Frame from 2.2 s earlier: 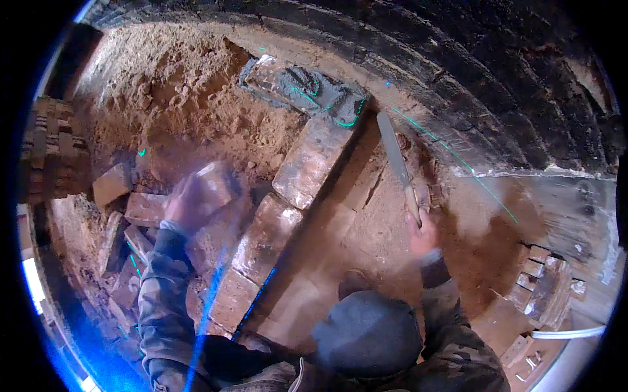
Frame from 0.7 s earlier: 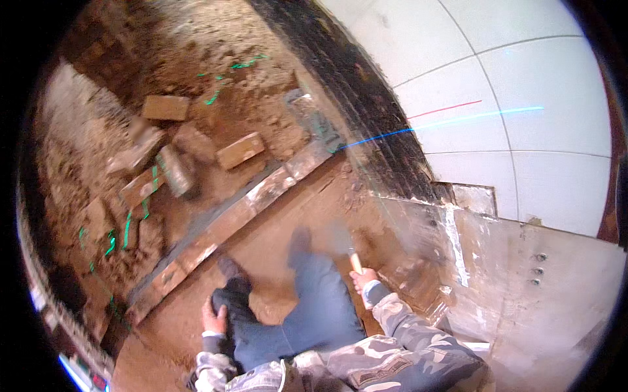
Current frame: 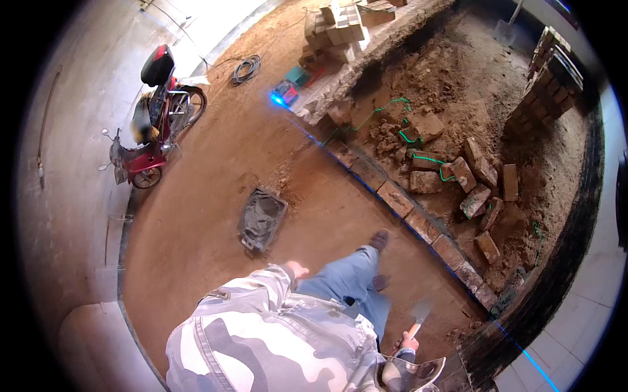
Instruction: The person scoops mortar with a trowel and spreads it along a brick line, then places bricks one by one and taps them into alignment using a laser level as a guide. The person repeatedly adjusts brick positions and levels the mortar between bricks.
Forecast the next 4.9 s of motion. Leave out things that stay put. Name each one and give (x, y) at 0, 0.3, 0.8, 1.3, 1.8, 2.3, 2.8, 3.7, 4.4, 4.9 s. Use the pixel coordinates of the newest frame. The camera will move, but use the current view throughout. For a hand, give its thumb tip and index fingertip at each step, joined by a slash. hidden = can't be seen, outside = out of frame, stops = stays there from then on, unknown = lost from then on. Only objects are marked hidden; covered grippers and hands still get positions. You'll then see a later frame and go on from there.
steel brick trowel with wooden handle: (419, 318) (402, 319) (347, 261) (338, 255) (329, 259) (331, 257) (335, 257) stops
red and black laser level: (286, 93) (286, 93) (286, 93) (294, 92) (298, 95) (298, 97) (298, 98) (292, 92) (289, 90) (288, 89)
left hand: (307, 273)/(301, 275) (299, 210)/(291, 206) (300, 117)/(281, 105) (300, 112)/(292, 104) (304, 110)/(299, 103) (304, 112)/(300, 106) (301, 114)/(298, 109) (292, 110)/(291, 105) (304, 107)/(298, 98) (305, 107)/(298, 99)
right hand: (405, 333)/(404, 338) (385, 334)/(383, 339) (329, 279)/(326, 285) (316, 269)/(315, 275) (309, 270)/(306, 274) (311, 269)/(308, 273) (314, 269)/(311, 273) (315, 267)/(312, 270) (320, 274)/(318, 279) (321, 273)/(319, 278)

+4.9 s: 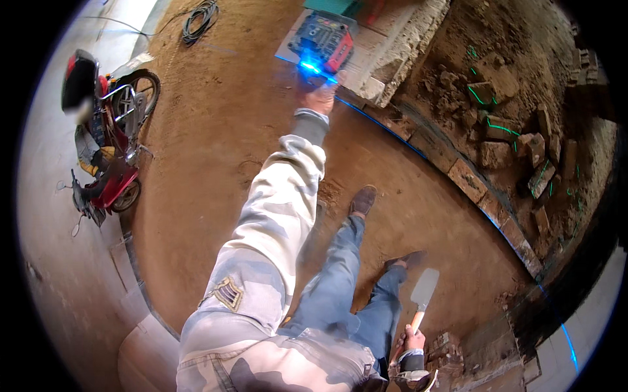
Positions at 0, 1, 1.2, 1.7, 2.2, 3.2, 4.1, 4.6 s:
steel brick trowel with wooden handle: (422, 298) (421, 296) (417, 295) (417, 296) (416, 300) (422, 311) (422, 275) (385, 193)
red and black laser level: (322, 44) (269, 43) (276, 44) (276, 45) (293, 43) (301, 49) (281, 51) hidden
left hand: (347, 75)/(321, 56) (308, 76)/(299, 70) (308, 74)/(298, 67) (311, 77)/(299, 67) (316, 87)/(298, 70) (333, 83)/(304, 63) (323, 149)/(313, 145) (374, 121)/(376, 107)
right hand: (408, 326)/(407, 332) (406, 323)/(404, 330) (398, 321)/(395, 326) (399, 322)/(396, 326) (399, 327)/(399, 334) (407, 337)/(405, 343) (413, 300)/(412, 308) (387, 218)/(387, 225)

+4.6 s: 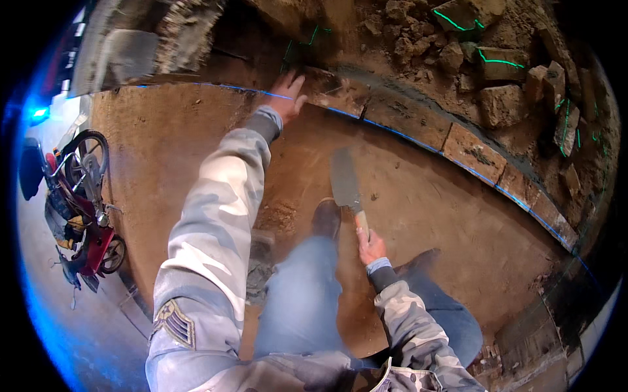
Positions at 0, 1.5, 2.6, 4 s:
steel brick trowel with wooden handle: (349, 193) (351, 152) (343, 92) (412, 196)
left hand: (302, 97)/(300, 77) (293, 104)/(300, 78) (302, 96)/(301, 80) (364, 119)/(386, 83)
right hand: (358, 229)/(362, 238) (365, 183)/(370, 192) (356, 127)/(359, 122) (434, 229)/(440, 233)

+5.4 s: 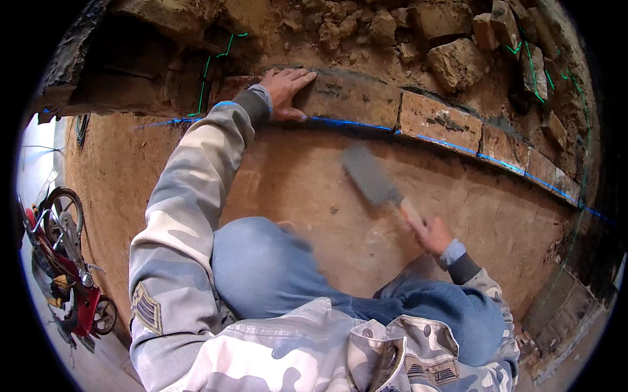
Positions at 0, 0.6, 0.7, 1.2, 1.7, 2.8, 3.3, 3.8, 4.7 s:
steel brick trowel with wooden handle: (379, 186) (383, 175) (384, 177) (365, 166) (379, 182) (380, 200) (374, 204) (379, 181) (366, 96)
left hand: (298, 116)/(314, 72) (313, 103)/(318, 72) (314, 104)/(319, 73) (314, 99)/(318, 72) (310, 99)/(317, 71) (275, 85)/(268, 71) (329, 139)/(353, 113) (332, 141)/(352, 113) (346, 118)/(345, 128)
right hand: (408, 222)/(416, 231) (409, 214)/(413, 226) (409, 216)/(415, 228) (397, 198)/(407, 203) (413, 208)/(418, 222) (405, 245)/(407, 248) (406, 236)/(410, 242) (408, 218)/(411, 226) (425, 146)/(421, 131)

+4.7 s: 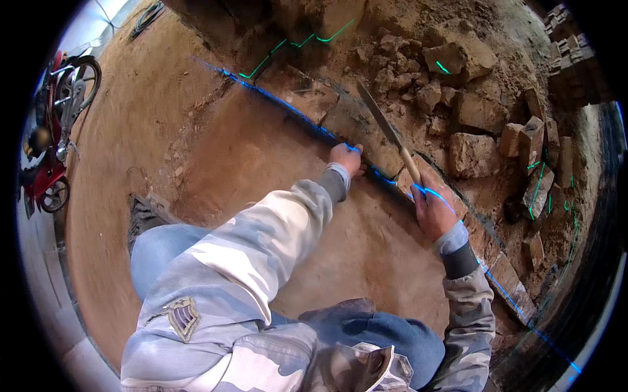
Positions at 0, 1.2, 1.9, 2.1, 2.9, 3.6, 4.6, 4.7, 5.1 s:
steel brick trowel with wooden handle: (388, 129) (381, 132) (407, 169) (396, 229) (400, 252) (404, 251) (402, 246) (403, 247) (464, 196)
left hand: (361, 144)/(356, 151) (363, 142)/(359, 148) (357, 141)/(360, 152) (373, 137)/(359, 141) (393, 182)/(422, 153) stops
right hand: (415, 191)/(417, 178) (408, 180)/(411, 169) (414, 231)/(415, 234) (399, 272)/(395, 280) (389, 282)/(381, 288) (394, 280)/(385, 290) (395, 275)/(385, 288) (395, 278)/(385, 291) (429, 261)/(435, 247)

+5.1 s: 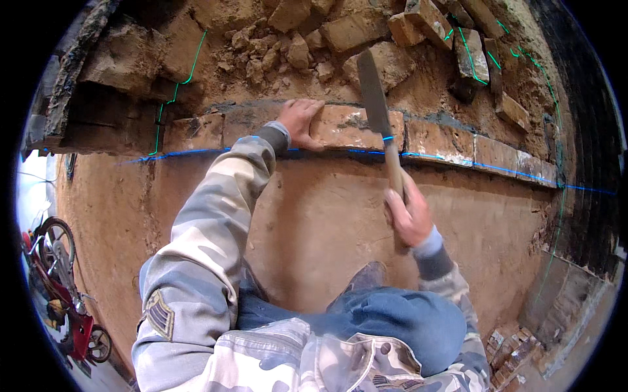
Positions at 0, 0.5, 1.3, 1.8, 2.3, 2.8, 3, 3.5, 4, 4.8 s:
steel brick trowel with wooden handle: (379, 113) (354, 124) (374, 113) (369, 157) (350, 208) (369, 185) (348, 148) (420, 122) (411, 170) (453, 216)
left hand: (317, 148)/(321, 102) (317, 147)/(321, 103) (319, 148)/(325, 102) (320, 146)/(325, 100) (280, 129)/(270, 101) (325, 182)/(324, 174) (321, 191)/(317, 185) (229, 113)/(227, 98) (306, 163)/(315, 141) (407, 164)/(416, 120)
right hand: (388, 196)/(388, 179) (372, 188)/(374, 168) (382, 165)/(382, 155) (372, 219)/(378, 219) (360, 252)/(362, 258) (387, 233)/(386, 242) (386, 185)/(384, 197) (421, 165)/(418, 174) (414, 228)/(414, 233) (450, 264)/(446, 270)

